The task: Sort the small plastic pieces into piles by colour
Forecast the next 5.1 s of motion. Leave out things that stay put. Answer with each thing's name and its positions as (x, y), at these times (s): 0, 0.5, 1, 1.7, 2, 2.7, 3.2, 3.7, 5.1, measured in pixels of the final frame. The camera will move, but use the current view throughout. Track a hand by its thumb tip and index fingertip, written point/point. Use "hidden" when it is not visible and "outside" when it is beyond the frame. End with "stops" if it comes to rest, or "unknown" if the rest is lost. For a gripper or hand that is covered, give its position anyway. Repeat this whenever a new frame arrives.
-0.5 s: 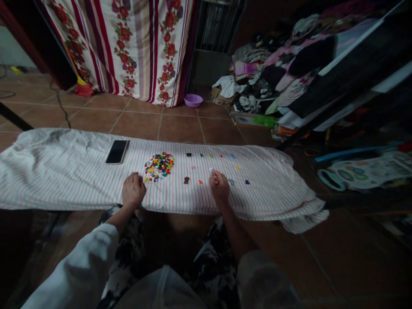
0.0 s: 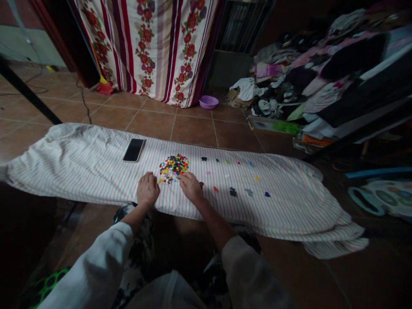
small light grey plastic piece: hidden hidden hidden hidden hidden (168, 170) (186, 176) (222, 181) (249, 193)
right hand: (181, 180)/(176, 177) (167, 172)/(163, 173) (167, 172)/(165, 174) (166, 171)/(165, 173) (166, 170)/(166, 172) (168, 172)/(166, 171) (188, 181)/(185, 177) (224, 185)/(220, 180) (251, 195)/(249, 189)

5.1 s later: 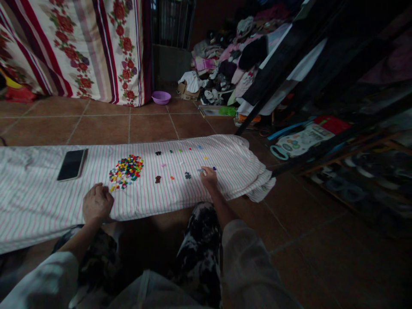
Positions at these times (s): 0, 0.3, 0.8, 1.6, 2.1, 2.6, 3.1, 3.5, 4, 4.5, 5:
right hand: (202, 173)/(200, 168) (203, 171)/(201, 167) (163, 169)/(159, 167) (121, 178)/(119, 179) (128, 170)/(125, 169) (124, 167)/(125, 170) (125, 169)/(123, 170) (124, 171)/(122, 170) (124, 172)/(122, 175) stops

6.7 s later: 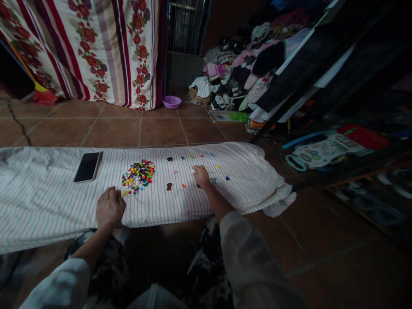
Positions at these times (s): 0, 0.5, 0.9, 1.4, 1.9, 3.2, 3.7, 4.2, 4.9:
small white plastic piece: hidden hidden hidden hidden hidden (146, 168) (178, 166) (191, 166) (193, 169)
right hand: (196, 173)/(192, 168) (195, 171)/(193, 166) (164, 172)/(160, 172) (131, 176)/(128, 179) (132, 172)/(130, 175) (148, 172)/(146, 171) (180, 168)/(176, 166) (195, 168)/(191, 166) (193, 171)/(190, 167)

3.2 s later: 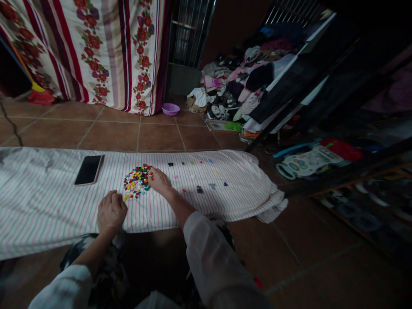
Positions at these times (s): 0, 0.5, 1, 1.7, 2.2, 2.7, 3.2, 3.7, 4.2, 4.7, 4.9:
small white plastic piece: (149, 173) (179, 171) (192, 172) (193, 175) stops
left hand: (120, 199)/(120, 196) (120, 200)/(121, 196) (121, 200)/(121, 195) (119, 200)/(121, 196) (120, 199)/(122, 195) (121, 199)/(118, 188) stops
right hand: (150, 177)/(148, 175) (181, 174)/(177, 172) (195, 174)/(191, 172) (193, 177)/(190, 173) (192, 175)/(191, 172) (151, 182)/(146, 181) (144, 185)/(141, 183) (142, 186)/(141, 187) (143, 186)/(142, 186) (140, 185)/(138, 187) (138, 185)/(137, 186)

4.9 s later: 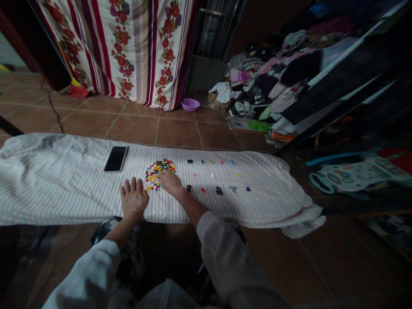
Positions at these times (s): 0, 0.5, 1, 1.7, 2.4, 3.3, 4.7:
small cream plastic piece: hidden (168, 171) (217, 170) (228, 174) stops
right hand: (158, 178)/(157, 180) (171, 176)/(167, 174) (220, 173)/(215, 170) (230, 178)/(226, 174) (228, 177)/(228, 172) (159, 179)/(157, 181) (158, 176)/(157, 178)

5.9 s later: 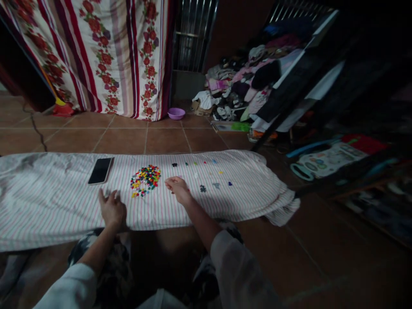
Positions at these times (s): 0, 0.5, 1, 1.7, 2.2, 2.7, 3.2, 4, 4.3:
small cream plastic piece: (166, 182) (191, 178) (212, 172) (208, 173) stops
right hand: (164, 180)/(167, 182) (189, 176)/(191, 178) (212, 173)/(210, 172) (211, 175)/(207, 172) (208, 174)/(206, 173) (208, 175)/(206, 172) (209, 175)/(208, 171) (152, 186)/(149, 186) (151, 184)/(148, 185)

